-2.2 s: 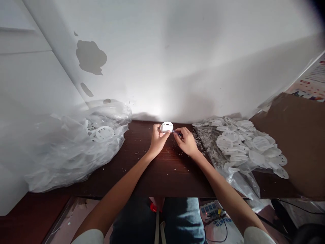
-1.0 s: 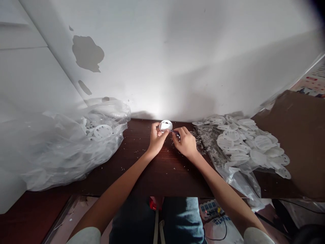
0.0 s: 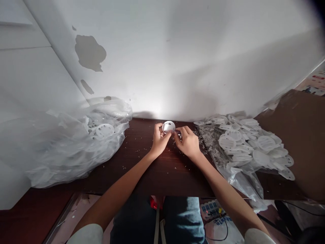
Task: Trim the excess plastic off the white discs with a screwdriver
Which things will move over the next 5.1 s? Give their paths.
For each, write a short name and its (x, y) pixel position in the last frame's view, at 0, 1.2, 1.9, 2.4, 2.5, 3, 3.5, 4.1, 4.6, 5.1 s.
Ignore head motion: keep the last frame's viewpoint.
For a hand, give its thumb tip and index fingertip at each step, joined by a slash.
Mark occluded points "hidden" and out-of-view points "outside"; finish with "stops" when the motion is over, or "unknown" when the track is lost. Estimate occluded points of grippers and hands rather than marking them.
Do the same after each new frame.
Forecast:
small purple-handled screwdriver: (178, 134) (175, 133) (180, 132) (184, 132) (184, 130) (176, 133) (177, 133) (177, 133) (177, 134) (181, 138)
left hand: (171, 131)/(164, 126) (172, 131)/(164, 127) (172, 134)/(165, 130) (171, 130)/(166, 127) (172, 131)/(166, 127) (172, 130)/(166, 126) (174, 134)/(174, 126) (174, 135)/(175, 127) (175, 134)/(174, 129) (171, 136)/(172, 132)
right hand: (176, 133)/(176, 131) (175, 134)/(175, 133) (176, 137)/(174, 138) (180, 129)/(180, 133) (180, 128)/(181, 134) (175, 132)/(175, 136) (175, 133)/(177, 141) (175, 133)/(177, 141) (175, 134)/(175, 139) (178, 129)/(180, 135)

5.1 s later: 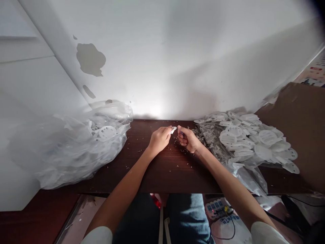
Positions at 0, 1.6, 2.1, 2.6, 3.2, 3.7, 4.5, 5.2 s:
white plastic disc: (173, 129) (108, 127) stops
white plastic disc: (227, 138) (227, 138) (224, 135) (190, 118) (175, 137) (177, 141) stops
small purple-handled screwdriver: (181, 136) hidden (184, 129) (198, 126) (190, 139) (187, 130) (186, 133) (185, 134)
left hand: (172, 135)/(172, 131) (183, 126)/(185, 116) (225, 135)/(227, 131) (191, 118)/(191, 113) (175, 133)/(176, 128) (178, 137)/(178, 135) stops
right hand: (178, 127)/(180, 133) (181, 128)/(180, 130) (182, 129)/(181, 129) (194, 128)/(196, 130) (189, 142)/(189, 143) (183, 132)/(181, 132) (179, 134)/(181, 135) (179, 136)/(180, 136)

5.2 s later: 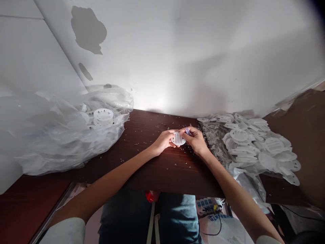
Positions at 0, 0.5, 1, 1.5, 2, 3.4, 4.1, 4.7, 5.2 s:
white plastic disc: (179, 138) (178, 138) (180, 140) (180, 132) (178, 132) (172, 130) stops
small purple-handled screwdriver: (187, 131) (186, 133) (188, 132) (191, 132) (188, 136) (183, 133) (182, 135) (182, 135) (178, 134)
left hand: (177, 135)/(181, 133) (178, 134)/(182, 132) (179, 135)/(180, 131) (179, 132)/(181, 134) (180, 133)/(177, 133) (176, 132)/(172, 122) unknown

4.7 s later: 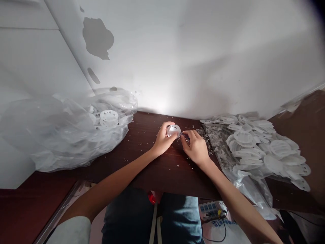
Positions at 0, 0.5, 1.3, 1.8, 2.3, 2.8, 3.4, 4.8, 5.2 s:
white plastic disc: (174, 131) (174, 133) (169, 128) (170, 129) (179, 133) (185, 141) (188, 140) (187, 142) (188, 143)
small purple-handled screwdriver: (185, 136) (181, 135) (199, 133) (197, 140) (195, 131) (195, 131) (193, 132) (191, 133) (191, 134)
left hand: (178, 133)/(174, 124) (178, 134)/(177, 127) (173, 126)/(166, 123) (177, 129)/(168, 123) (179, 138)/(181, 132) (180, 141)/(186, 144) (181, 140)/(182, 140) (180, 141)/(182, 142) (181, 142)/(183, 142)
right hand: (183, 136)/(182, 135) (183, 138)/(181, 139) (199, 132)/(199, 134) (195, 143)/(196, 145) (194, 132)/(195, 132) (187, 133)/(186, 133) (186, 134)/(185, 132) (188, 135)/(186, 131) (185, 137)/(185, 132)

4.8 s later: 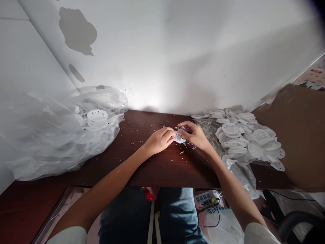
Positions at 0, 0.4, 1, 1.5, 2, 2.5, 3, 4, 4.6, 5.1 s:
white plastic disc: (179, 138) (180, 138) (179, 138) (178, 139) (173, 129) (167, 123) (168, 123) (167, 125) (163, 122) (170, 130)
small purple-handled screwdriver: (182, 128) (182, 129) (180, 130) (180, 131) (181, 133) (176, 131) (176, 131) (174, 131) (190, 121) hidden
left hand: (172, 137)/(174, 138) (173, 137)/(176, 138) (172, 137)/(175, 136) (172, 139)/(176, 137) (172, 133)/(170, 132) (172, 127)/(166, 126) (172, 128)/(166, 127) (171, 129)/(165, 131) (169, 126)/(166, 122) (169, 134)/(171, 126)
right hand: (179, 130)/(178, 127) (177, 133)/(177, 129) (177, 132)/(179, 136) (176, 132)/(178, 136) (179, 127)/(179, 134) (175, 132)/(173, 132) (174, 133)/(173, 131) (174, 134)/(172, 133) (189, 121)/(187, 121) unknown

